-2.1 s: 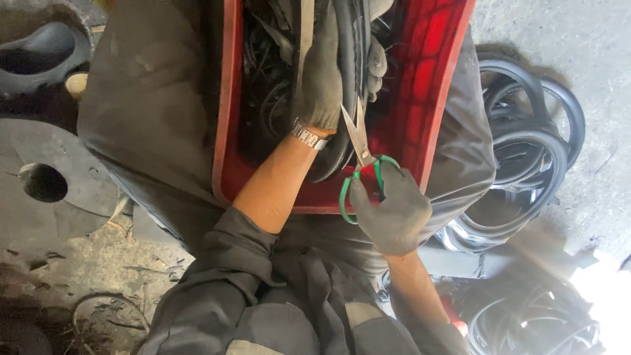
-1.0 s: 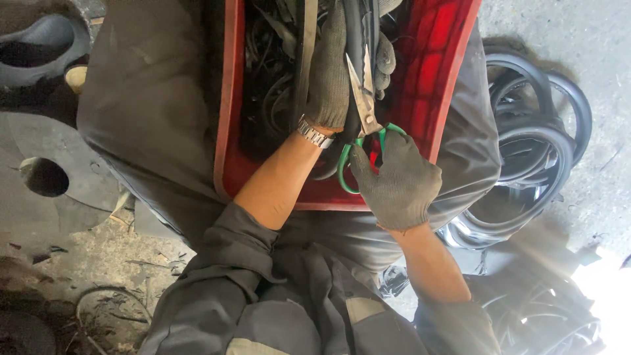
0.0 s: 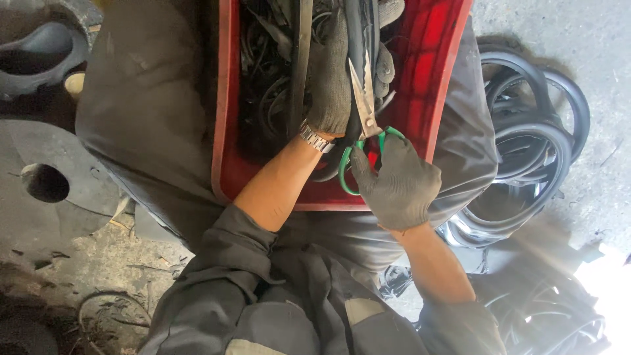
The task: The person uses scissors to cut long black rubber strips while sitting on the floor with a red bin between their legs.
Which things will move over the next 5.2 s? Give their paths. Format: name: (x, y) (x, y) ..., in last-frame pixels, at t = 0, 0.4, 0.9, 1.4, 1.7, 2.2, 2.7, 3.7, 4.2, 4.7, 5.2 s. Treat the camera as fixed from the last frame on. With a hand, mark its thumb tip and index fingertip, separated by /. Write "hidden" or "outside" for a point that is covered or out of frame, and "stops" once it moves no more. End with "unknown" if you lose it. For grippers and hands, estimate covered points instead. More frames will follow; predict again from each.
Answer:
green-handled scissors: (372, 129) (375, 121) (381, 108) (379, 152) (387, 164) (378, 150) (378, 149) (378, 162) (385, 152) (381, 154) (384, 145)
black rubber ring strip: (357, 57) (359, 55) (361, 55) (358, 56) (387, 54) (382, 59) (379, 64) (371, 66) (373, 64) stops
left hand: (334, 44)/(375, 64) (339, 31)/(384, 43) (330, 32)/(387, 42) outside/(374, 3) (376, 6)/(402, 6) (372, 6)/(405, 50) (370, 15)/(399, 59) (360, 5)/(395, 48) (363, 6)/(391, 68) (365, 15)/(392, 60) (364, 30)/(395, 61)
right hand: (355, 149)/(379, 148) (361, 143)/(381, 149) (367, 132)/(390, 141) (365, 169)/(387, 156) (368, 179)/(390, 169) (361, 163)/(379, 153) (362, 164)/(378, 162) (365, 177)/(384, 173) (373, 168)/(391, 162) (368, 171)/(386, 169) (370, 160)/(389, 164)

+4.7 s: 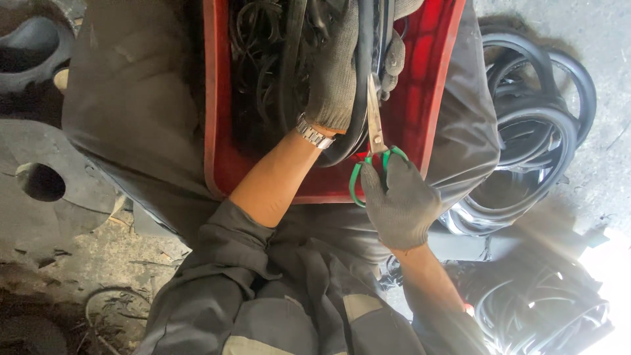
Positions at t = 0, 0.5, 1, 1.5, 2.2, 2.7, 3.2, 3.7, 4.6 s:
green-handled scissors: (378, 147) (381, 137) (396, 112) (418, 68) (421, 58) (406, 51) (399, 52) (401, 50) (407, 70)
black rubber ring strip: (367, 51) (367, 51) (380, 49) (394, 48) (391, 51) (380, 43) (377, 49) (379, 48) (379, 71)
left hand: (356, 1)/(386, 49) (356, 18)/(390, 50) (367, 20)/(418, 32) (382, 32)/(412, 45) (376, 61)/(394, 64) (368, 45)/(406, 75) (366, 42)/(399, 71) (364, 45)/(383, 62) (371, 71)/(382, 63)
right hand: (365, 165)/(384, 163) (367, 154)/(386, 157) (381, 133)/(404, 135) (409, 93)/(426, 111) (420, 79)/(412, 89) (405, 69)/(392, 84) (398, 75)/(388, 84) (400, 75)/(390, 81) (406, 83)/(393, 90)

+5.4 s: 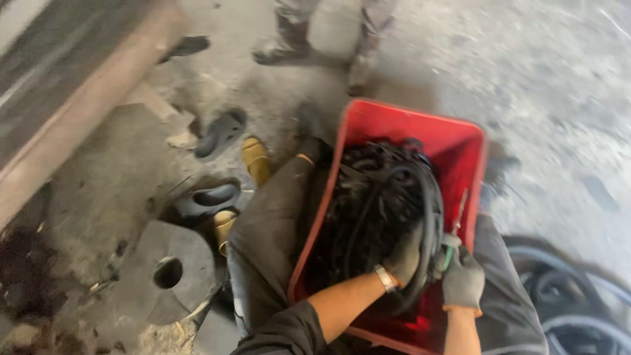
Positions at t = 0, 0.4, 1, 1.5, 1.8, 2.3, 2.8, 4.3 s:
green-handled scissors: (455, 234) (440, 227) (438, 231) (433, 226) (438, 228) (434, 231) (448, 237) (438, 242)
black rubber ring strip: (431, 229) (417, 223) (416, 226) (413, 218) (416, 220) (411, 226) (426, 227) (421, 229)
left hand: (422, 232)/(432, 225) (405, 217)/(425, 240) (405, 221)/(430, 245) (403, 216)/(427, 242) (405, 216)/(426, 244) (404, 219)/(429, 246) (428, 238)/(436, 259) (403, 246)/(402, 249)
right hand: (452, 245)/(443, 250) (437, 239)/(433, 247) (436, 241)/(431, 248) (433, 239)/(433, 241) (436, 238)/(435, 242) (432, 240)/(428, 249) (442, 257)/(443, 247) (431, 248)/(432, 250)

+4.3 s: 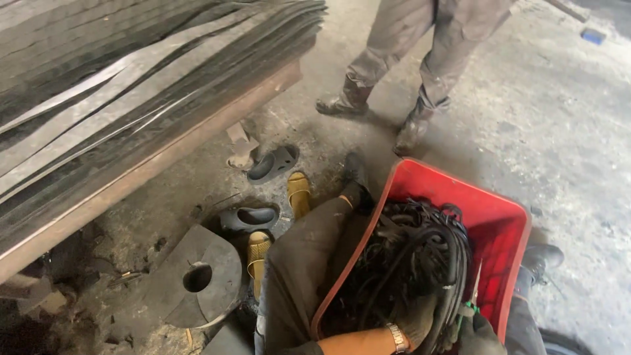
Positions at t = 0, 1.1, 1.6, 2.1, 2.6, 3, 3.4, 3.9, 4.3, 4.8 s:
green-handled scissors: (472, 303) (476, 303) (471, 310) (486, 331) (426, 318) (435, 325) (454, 312) (438, 315) (431, 309) (442, 308)
black rubber ring strip: (455, 286) (458, 284) (451, 289) (453, 281) (420, 278) (424, 271) (434, 257) (431, 259) (416, 256) (423, 254)
left hand: (433, 299)/(432, 303) (446, 304)/(451, 308) (447, 291)/(458, 303) (436, 270)/(456, 284) (412, 218)/(442, 240) (415, 214)/(449, 229) (422, 210)/(459, 222) (418, 211)/(454, 230) (403, 206)/(439, 221) (409, 209)/(452, 223)
right hand: (465, 306)/(465, 310) (467, 298)/(459, 302) (466, 296)/(458, 301) (469, 333)/(463, 337) (410, 337)/(417, 325) (419, 338)/(420, 326) (433, 328)/(433, 316) (423, 334)/(425, 321) (414, 328)/(416, 316) (426, 326)/(431, 320)

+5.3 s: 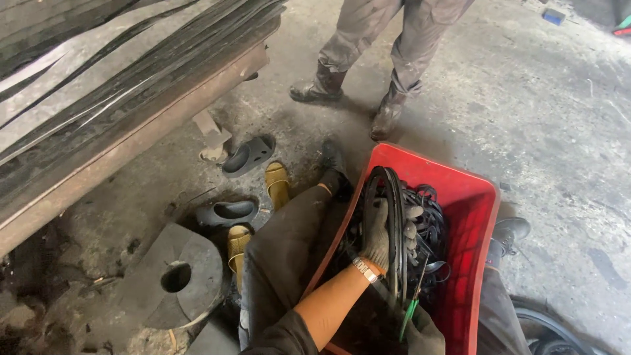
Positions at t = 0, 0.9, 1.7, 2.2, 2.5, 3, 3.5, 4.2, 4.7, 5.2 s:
green-handled scissors: (415, 298) (433, 339) (419, 315) (423, 309) (424, 307) (423, 303) (420, 300) (425, 285) (431, 266) (474, 281)
black rubber ring strip: (396, 237) (403, 231) (422, 239) (427, 243) (427, 243) (426, 242) (424, 235) (424, 237) (426, 237) (426, 243)
left hand: (382, 198)/(419, 213) (390, 211)/(422, 221) (414, 208)/(450, 224) (420, 215)/(456, 229) (421, 217)/(455, 230) (420, 217)/(452, 230) (416, 220)/(449, 235) (415, 224)/(446, 241) (419, 233)/(443, 243) (412, 232)/(442, 262)
right hand: (404, 314)/(406, 308) (423, 351)/(431, 351) (406, 326)/(422, 326) (409, 318)/(424, 317) (410, 317)/(426, 315) (409, 313)/(425, 312) (407, 310)/(423, 312) (412, 297)/(430, 307) (419, 278)/(436, 289) (482, 285)/(465, 280)

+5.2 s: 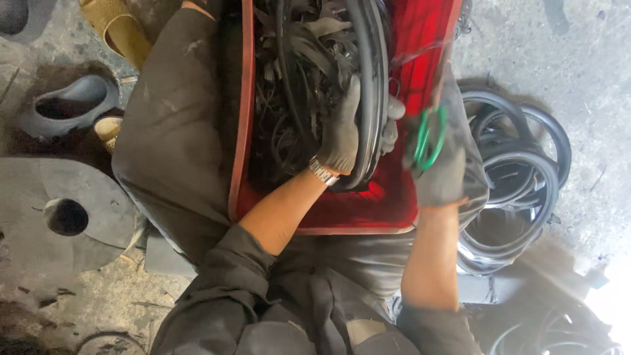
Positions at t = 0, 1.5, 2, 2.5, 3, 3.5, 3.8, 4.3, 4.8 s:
green-handled scissors: (433, 116) (364, 175) (367, 176) (365, 174) (363, 171) (366, 163) (367, 158) (369, 145) (369, 134)
black rubber ring strip: (372, 87) (353, 73) stops
left hand: (349, 76)/(395, 107) (328, 16)/(371, 45) (331, 18)/(373, 48) (332, 17)/(375, 46) (334, 15)/(373, 49) (332, 17)/(369, 54) (331, 17)/(371, 40) (332, 33)/(368, 63) (333, 40)/(380, 40)
right hand: (443, 119)/(421, 117) (353, 191)/(370, 188) (360, 189)/(372, 185) (355, 189)/(370, 182) (351, 185)/(369, 180) (352, 178)/(369, 175) (353, 175)/(373, 174) (356, 164)/(378, 169) (356, 154)/(377, 156)

